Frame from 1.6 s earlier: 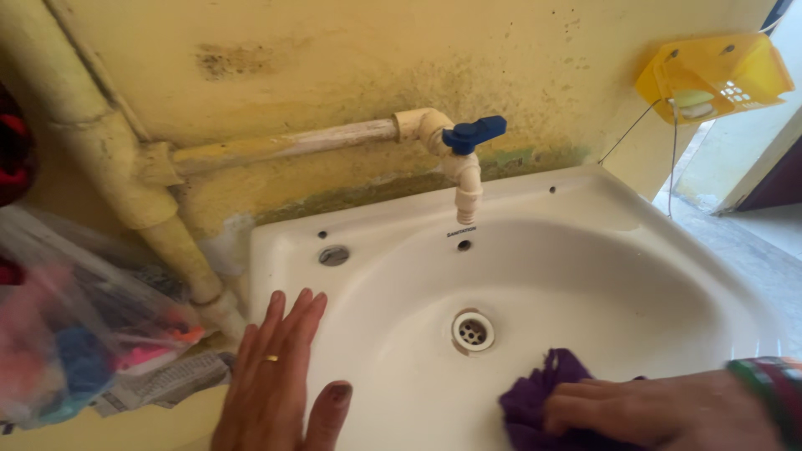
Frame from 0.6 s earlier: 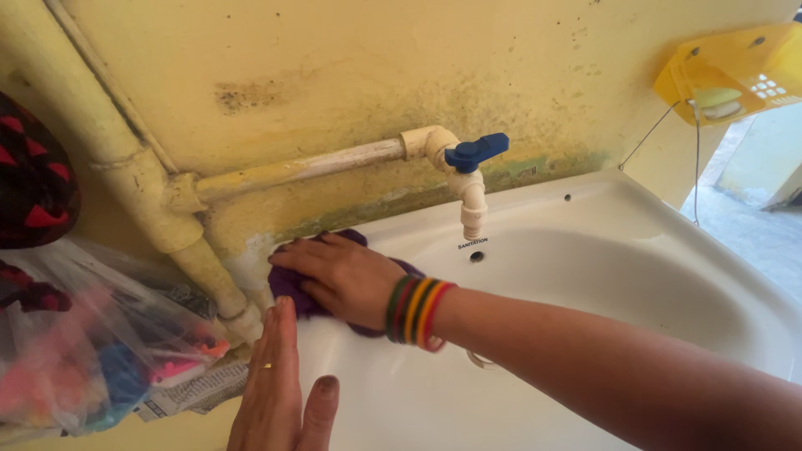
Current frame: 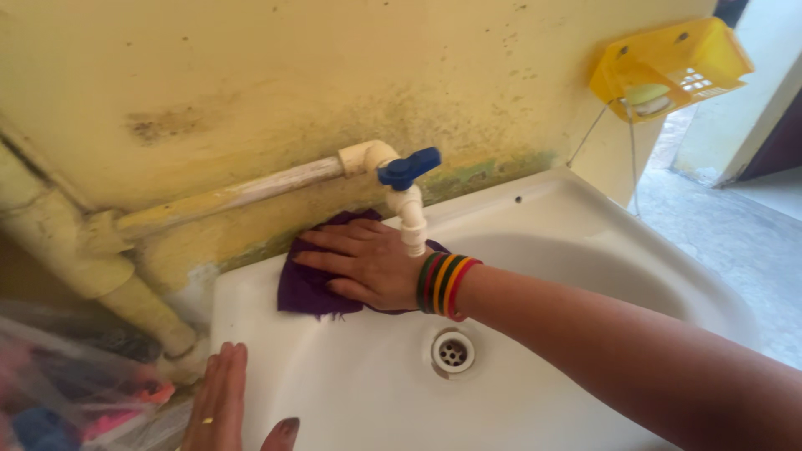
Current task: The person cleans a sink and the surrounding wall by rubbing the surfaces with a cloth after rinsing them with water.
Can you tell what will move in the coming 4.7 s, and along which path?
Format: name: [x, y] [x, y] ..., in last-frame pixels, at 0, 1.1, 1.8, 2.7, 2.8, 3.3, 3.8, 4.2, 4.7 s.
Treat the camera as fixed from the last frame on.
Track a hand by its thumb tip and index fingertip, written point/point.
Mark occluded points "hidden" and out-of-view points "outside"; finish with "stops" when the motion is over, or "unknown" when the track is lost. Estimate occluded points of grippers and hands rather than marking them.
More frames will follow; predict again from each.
purple cloth: [328, 269] [607, 268] [541, 217] [605, 386] [573, 426] outside [605, 332] [520, 288] [510, 278]
left hand: [286, 412]/[233, 357] [382, 329]/[395, 251] [407, 303]/[403, 236] [407, 299]/[404, 231] [409, 296]/[400, 231] [406, 290]/[399, 230] [402, 288]/[395, 233] [398, 287]/[396, 234] [400, 277]/[395, 221]
right hand: [329, 286]/[298, 257] [602, 279]/[592, 220] [523, 238]/[516, 175] [620, 396]/[591, 376] [595, 449]/[568, 422] outside [608, 346]/[570, 333] [542, 293]/[498, 298] [551, 297]/[496, 291]

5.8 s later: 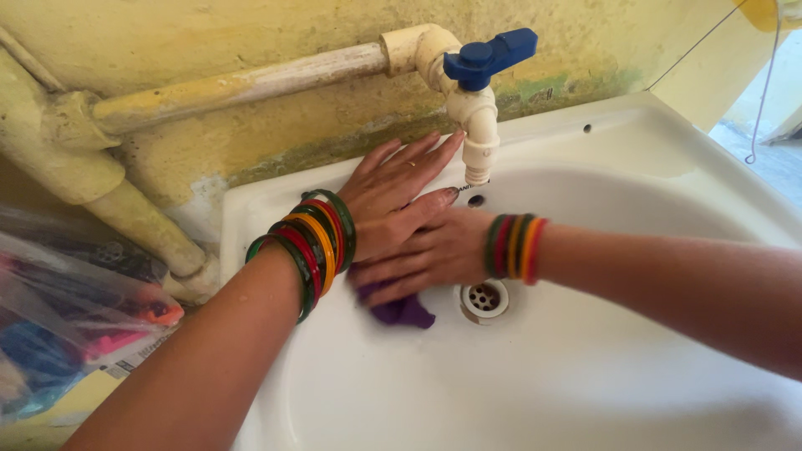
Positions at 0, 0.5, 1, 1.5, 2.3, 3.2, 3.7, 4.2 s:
purple cloth: [399, 301] [558, 226] [452, 246] [414, 259] [346, 380] [233, 361] [292, 317] [316, 263]
left hand: [448, 197]/[456, 132] [447, 200]/[449, 138] [442, 186]/[455, 151] [436, 185]/[460, 152] [250, 318]/[289, 240] [172, 450]/[187, 413] [266, 377]/[242, 298] [277, 208]/[190, 230]
right hand: [420, 273]/[373, 298] [582, 260]/[529, 224] [434, 319]/[411, 253] [417, 318]/[395, 258] [348, 386]/[351, 314] [219, 449]/[199, 391] [356, 295]/[308, 243] [523, 343]/[504, 340]

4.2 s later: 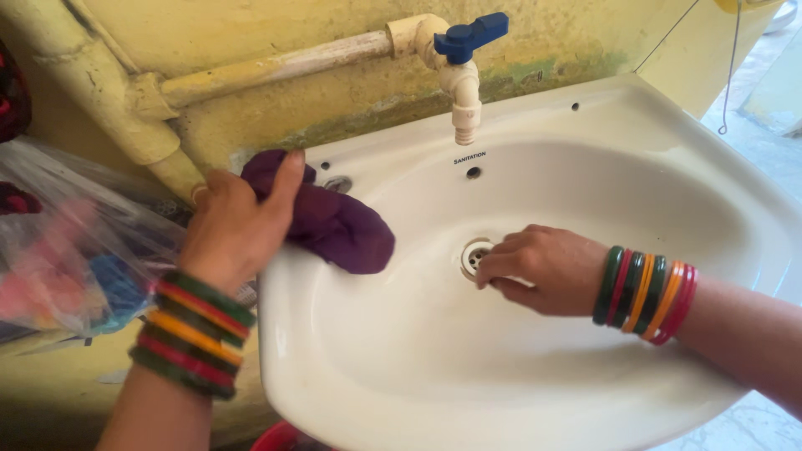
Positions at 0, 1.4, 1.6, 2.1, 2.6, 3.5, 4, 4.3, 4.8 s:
purple cloth: [323, 215] [380, 366] [452, 387] [622, 434] [653, 369] [751, 350] [749, 361] [747, 326] [765, 254]
left hand: [291, 164]/[221, 184] [372, 375]/[321, 368] [449, 387]/[413, 392] [552, 387]/[543, 350] [608, 382]/[646, 378] [564, 450]/[540, 387] outside/[644, 434] outside/[659, 365] [598, 400]/[597, 358]
right hand: [495, 285]/[480, 283] [522, 257]/[517, 265] [519, 257]/[513, 264] outside/[659, 441] outside/[669, 387] [782, 378]/[709, 320] [769, 383]/[711, 324] [743, 357]/[766, 313] [737, 296]/[748, 251]

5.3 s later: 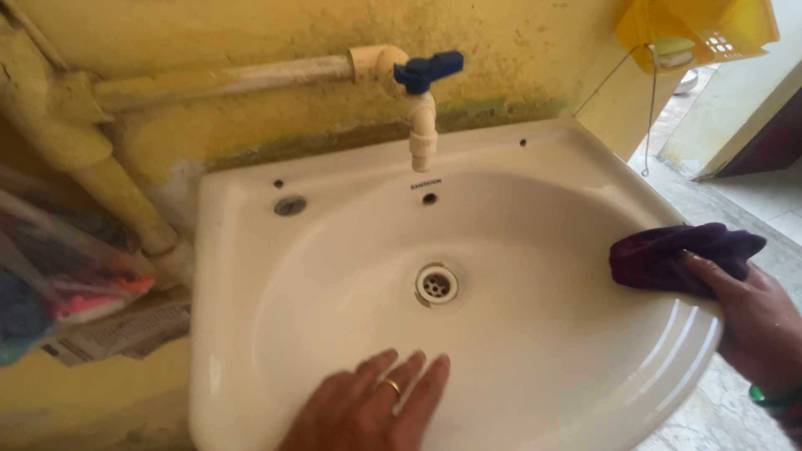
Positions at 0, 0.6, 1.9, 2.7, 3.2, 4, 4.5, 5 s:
purple cloth: [679, 257] [631, 215] [640, 222] [576, 269] [464, 275] [387, 182] [409, 212] [485, 211]
left hand: [419, 413]/[427, 358] [423, 407]/[431, 383] [405, 404]/[414, 371] [473, 245]/[465, 229] [414, 262]/[405, 248] [336, 133]/[346, 129] [361, 144]/[363, 146] [402, 176]/[389, 140]
right hand: [683, 277]/[687, 251] [644, 210]/[645, 234] [660, 240]/[674, 221] [529, 261]/[486, 203] [468, 289]/[434, 251] [395, 256]/[375, 184] [407, 220]/[375, 177] [512, 198]/[504, 166]

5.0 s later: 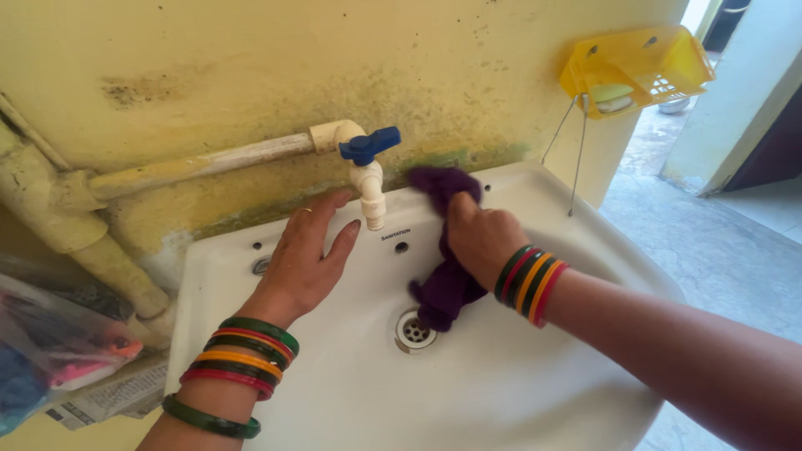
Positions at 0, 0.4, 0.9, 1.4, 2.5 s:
purple cloth: [449, 251] [509, 259] [571, 296] [568, 349] [288, 355]
left hand: [354, 229]/[344, 196] [363, 235]/[357, 205] [365, 237]/[363, 214] [357, 227]/[357, 206] [190, 151]/[199, 131]
right hand: [473, 237]/[463, 207] [523, 245]/[542, 244] [589, 296]/[634, 308] [577, 359]/[640, 382] [241, 308]/[263, 262]

